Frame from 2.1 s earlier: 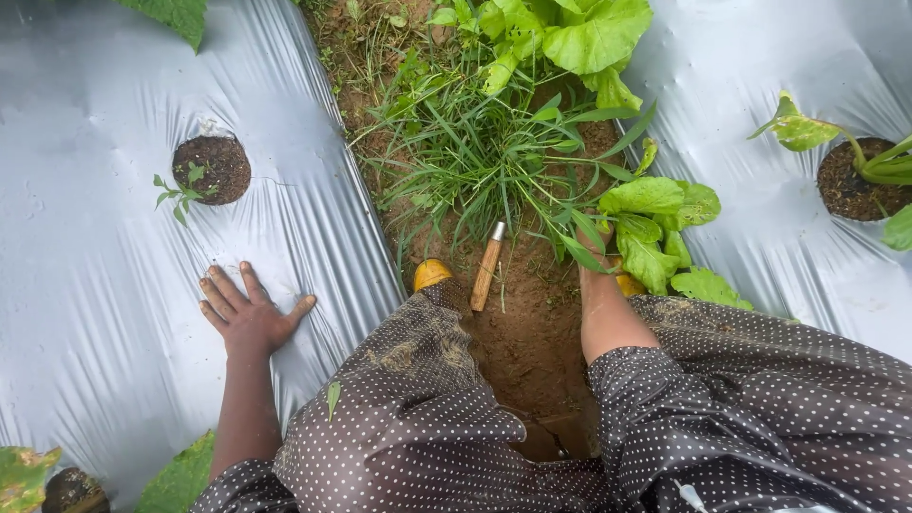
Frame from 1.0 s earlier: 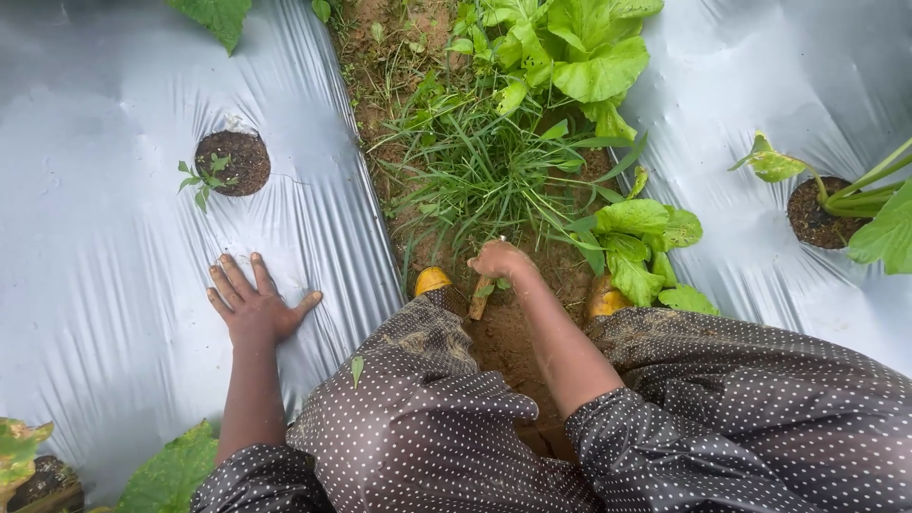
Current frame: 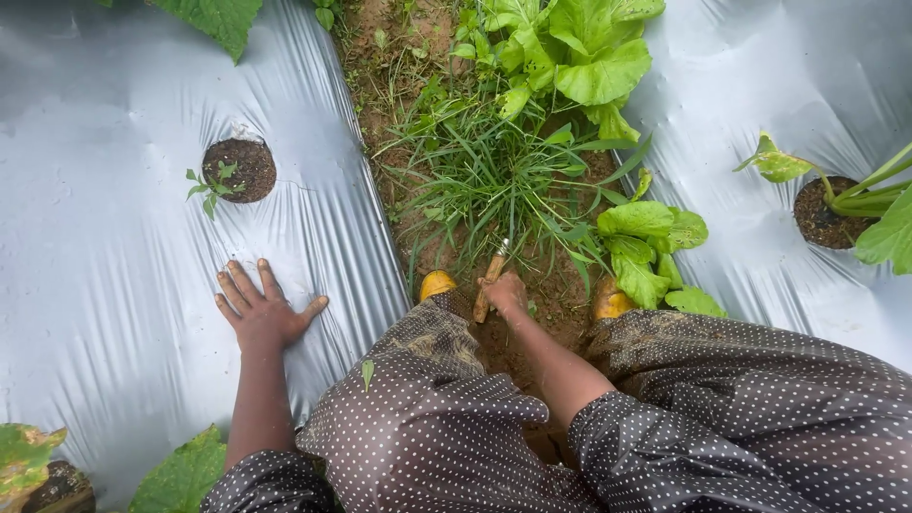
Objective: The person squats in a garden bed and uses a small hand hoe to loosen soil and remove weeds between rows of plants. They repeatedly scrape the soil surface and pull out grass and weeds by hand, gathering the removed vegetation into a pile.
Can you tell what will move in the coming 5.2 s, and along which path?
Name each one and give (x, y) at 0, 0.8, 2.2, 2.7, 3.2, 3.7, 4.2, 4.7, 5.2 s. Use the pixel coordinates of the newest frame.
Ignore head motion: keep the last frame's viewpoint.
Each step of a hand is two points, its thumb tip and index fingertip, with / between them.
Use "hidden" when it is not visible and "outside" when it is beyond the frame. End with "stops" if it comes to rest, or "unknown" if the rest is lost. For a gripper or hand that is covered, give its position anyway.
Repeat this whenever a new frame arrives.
small hand hoe with wooden handle: (503, 248) (503, 248) (503, 248) (503, 248) (517, 234) (520, 208) (500, 232) (486, 211) (565, 220)
clump of grassy weeds: (492, 171) (492, 171) (492, 171) (492, 171) (492, 171) (497, 144) (466, 161) (477, 155) (469, 180)
small broadleaf weed sprig: (529, 305) (537, 259) (458, 205) (455, 231) (455, 231) (455, 231) hidden hidden hidden
right hand: (481, 281)/(492, 295) (496, 257)/(512, 249) (473, 246)/(470, 229) (509, 264)/(514, 264) (497, 266)/(506, 266) (497, 249)/(522, 239) (503, 269)/(519, 243) (499, 241)/(513, 222) (532, 244)/(538, 246)

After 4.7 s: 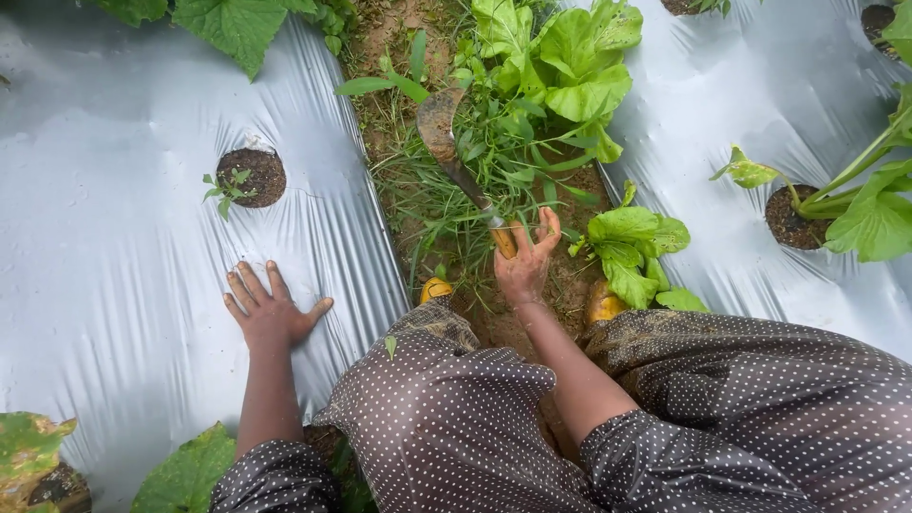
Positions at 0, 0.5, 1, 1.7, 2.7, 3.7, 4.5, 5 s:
small hand hoe with wooden handle: (487, 214) (559, 225) (528, 239) (533, 237) (551, 200) (519, 176) (517, 161) (513, 161)
clump of grassy weeds: (477, 164) (469, 190) (470, 189) (464, 186) (469, 181) (458, 189) stops
right hand: (498, 244)/(512, 224) (529, 249)/(535, 251) (525, 252)/(508, 270) (524, 253)/(514, 265) (541, 203)/(525, 214) (511, 184)/(513, 203) (510, 164)/(505, 184) (507, 169)/(514, 192)

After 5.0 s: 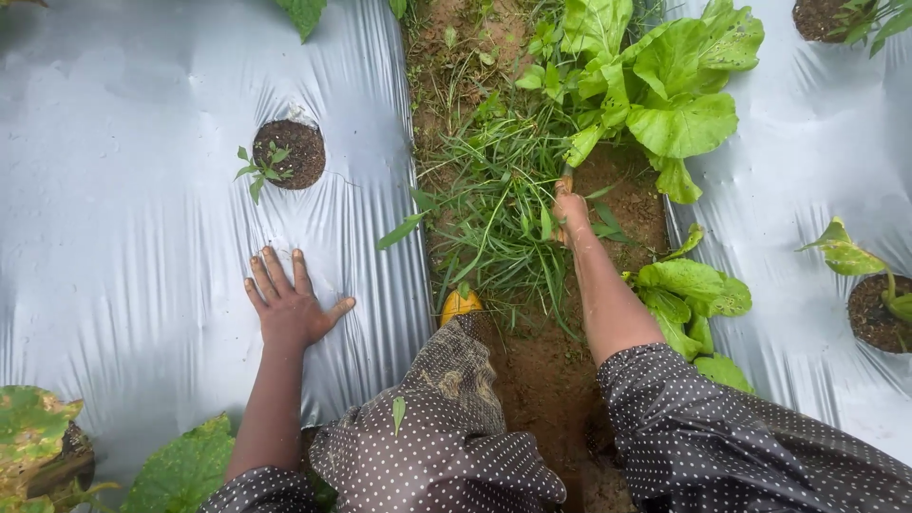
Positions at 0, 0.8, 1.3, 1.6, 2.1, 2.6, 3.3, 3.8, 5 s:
small hand hoe with wooden handle: (567, 172) (573, 177) (558, 167) (563, 189) (557, 210) (541, 239) (566, 244) (584, 226) (575, 225)
right hand: (559, 180)/(561, 204) (560, 184)/(551, 205) (554, 163)/(551, 189) (543, 206)/(554, 224) (548, 233)/(551, 251) (538, 285)/(550, 276) (560, 286)/(564, 279) (575, 239)/(561, 250) (569, 242)/(558, 260)

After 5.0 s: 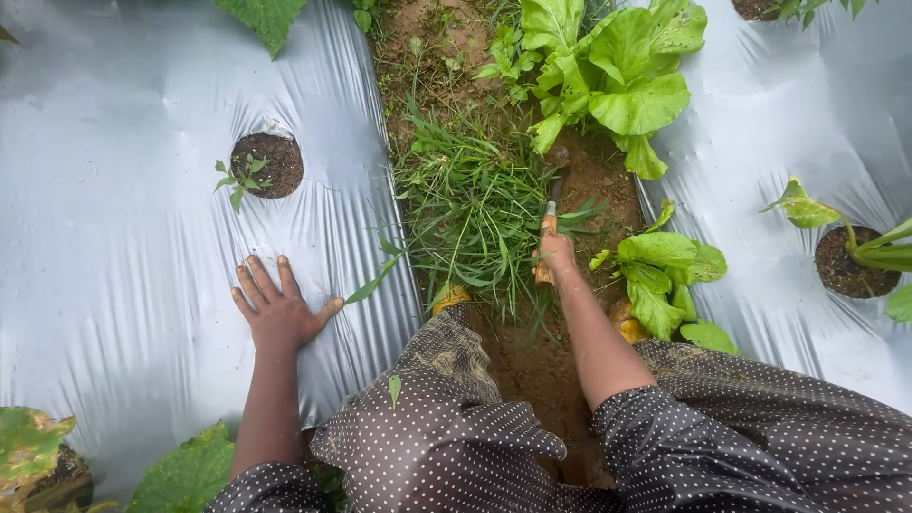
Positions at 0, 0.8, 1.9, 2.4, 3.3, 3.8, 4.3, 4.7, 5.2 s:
small hand hoe with wooden handle: (551, 208) (543, 228) (540, 177) (537, 166) (515, 153) (513, 158) (527, 217) (521, 262) (548, 199)
clump of grassy weeds: (470, 202) (465, 205) (469, 201) (470, 199) (468, 201) (469, 203) (466, 215) (467, 237) (469, 222)
left hand: (344, 300)/(279, 260) (343, 300)/(277, 261) (344, 297)/(279, 258) (351, 304)/(281, 259) (329, 287)/(289, 260) stops
right hand: (547, 225)/(539, 244) (539, 251)/(535, 271) (536, 187)/(528, 201) (534, 175)/(525, 198) (514, 166)/(504, 191) (503, 176)/(509, 200) (524, 249)/(532, 267) (531, 300)/(543, 296) (556, 219)/(543, 241)

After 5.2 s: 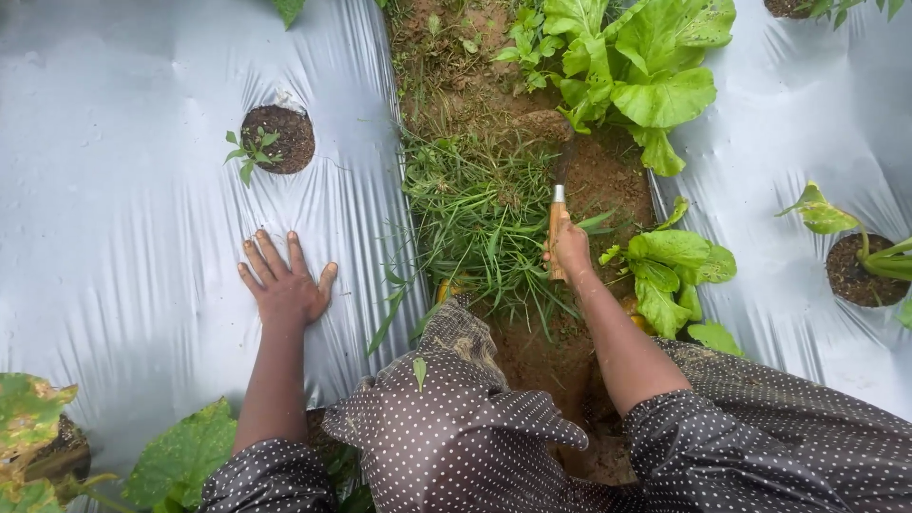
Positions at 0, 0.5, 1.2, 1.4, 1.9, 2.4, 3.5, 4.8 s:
small hand hoe with wooden handle: (559, 194) (542, 201) (536, 200) (538, 190) (544, 179) (540, 159) (533, 187) (559, 209)
clump of grassy weeds: (482, 214) (482, 214) (482, 214) (482, 214) (482, 214) (482, 214) (479, 218) (510, 244)
right hand: (565, 215)/(551, 236) (543, 239)/(543, 232) (541, 223)/(537, 243) (542, 209)/(533, 227) (547, 195)/(534, 213) (538, 178)/(529, 196) (544, 208)/(542, 237) (582, 229)/(589, 231)

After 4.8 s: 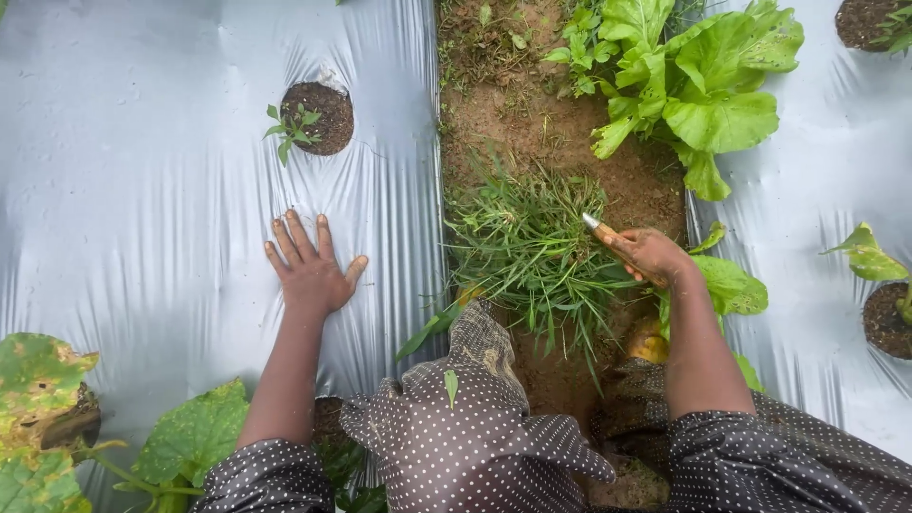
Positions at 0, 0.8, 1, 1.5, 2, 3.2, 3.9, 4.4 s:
small hand hoe with wooden handle: (589, 219) (597, 246) (585, 246) (641, 184) (663, 300) (590, 150) (544, 213) (536, 271)
clump of grassy weeds: (534, 249) (528, 234) (528, 234) (528, 234) (528, 234) (519, 202) (518, 216) (529, 235)
right hand: (611, 243)/(616, 246) (587, 278)/(595, 282) (585, 285)/(604, 277) (691, 217)/(695, 184) (669, 307)/(657, 294) (605, 177)/(619, 178) (550, 240)/(558, 255) (535, 301)/(545, 311)

